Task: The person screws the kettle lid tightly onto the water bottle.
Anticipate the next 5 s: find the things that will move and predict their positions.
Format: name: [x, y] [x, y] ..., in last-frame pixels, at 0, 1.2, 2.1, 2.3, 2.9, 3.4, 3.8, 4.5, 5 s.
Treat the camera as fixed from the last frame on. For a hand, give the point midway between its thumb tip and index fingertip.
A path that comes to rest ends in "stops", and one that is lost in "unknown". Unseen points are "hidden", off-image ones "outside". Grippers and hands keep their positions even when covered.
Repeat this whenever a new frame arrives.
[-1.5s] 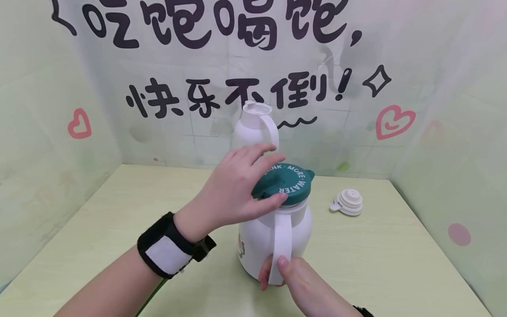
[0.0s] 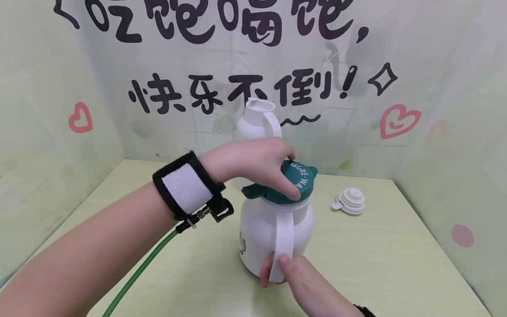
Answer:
left hand: [288, 180] [290, 180] [291, 182] [291, 183] [289, 189] [288, 189] [302, 171] [295, 185] [294, 187]

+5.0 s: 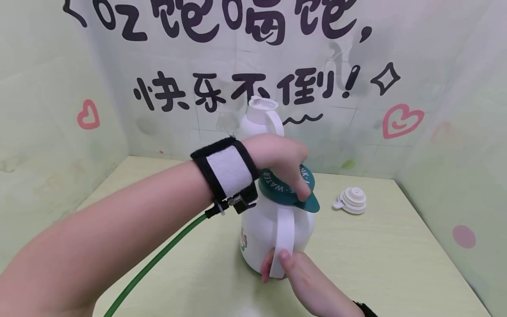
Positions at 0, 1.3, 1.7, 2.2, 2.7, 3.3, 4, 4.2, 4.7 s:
left hand: [296, 184] [303, 179] [307, 176] [298, 184] [297, 183] [298, 182] [298, 185] stops

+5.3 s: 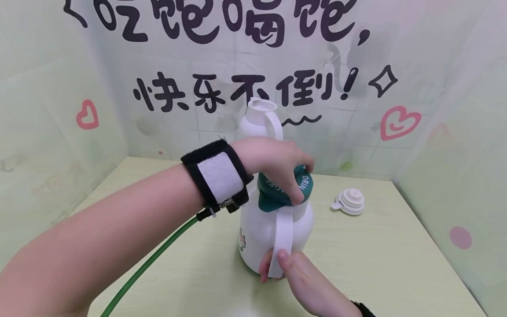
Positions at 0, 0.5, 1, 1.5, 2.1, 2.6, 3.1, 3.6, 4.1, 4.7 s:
left hand: [298, 188] [301, 176] [297, 188] [295, 186] [292, 189] [292, 187] stops

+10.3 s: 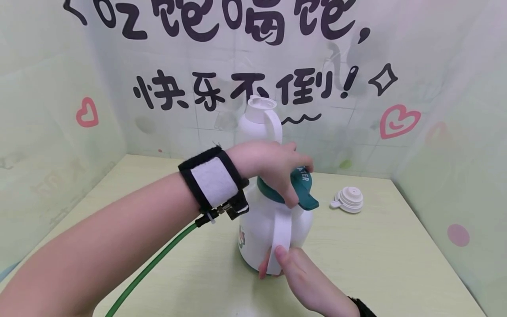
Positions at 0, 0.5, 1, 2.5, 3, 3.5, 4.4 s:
left hand: [296, 189] [308, 191] [304, 192] [303, 194] [302, 195] stops

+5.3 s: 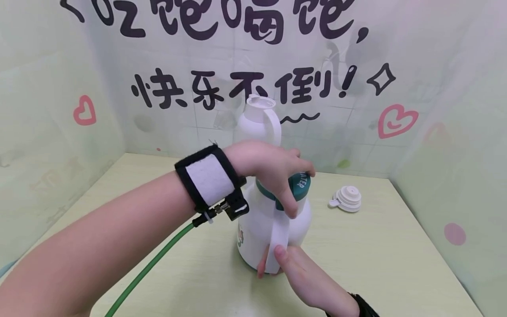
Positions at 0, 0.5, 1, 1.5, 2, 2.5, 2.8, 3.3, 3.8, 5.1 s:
green kettle lid with white lettering: [284, 180] [283, 180] [283, 178] [283, 179] [283, 179] [278, 180] [262, 180] [219, 152] [206, 133] [207, 118]
round white kettle with handle: [274, 227] [274, 227] [274, 227] [274, 227] [274, 226] [272, 228] [259, 230] [221, 204] [211, 184] [210, 159]
left hand: [298, 195] [302, 187] [244, 163] [245, 211] [247, 212] [244, 214] [231, 215] [196, 192] [186, 173] [185, 146]
right hand: [262, 258] [262, 256] [260, 259] [261, 252] [267, 247] [258, 252] [241, 256] [204, 225] [191, 199] [184, 159]

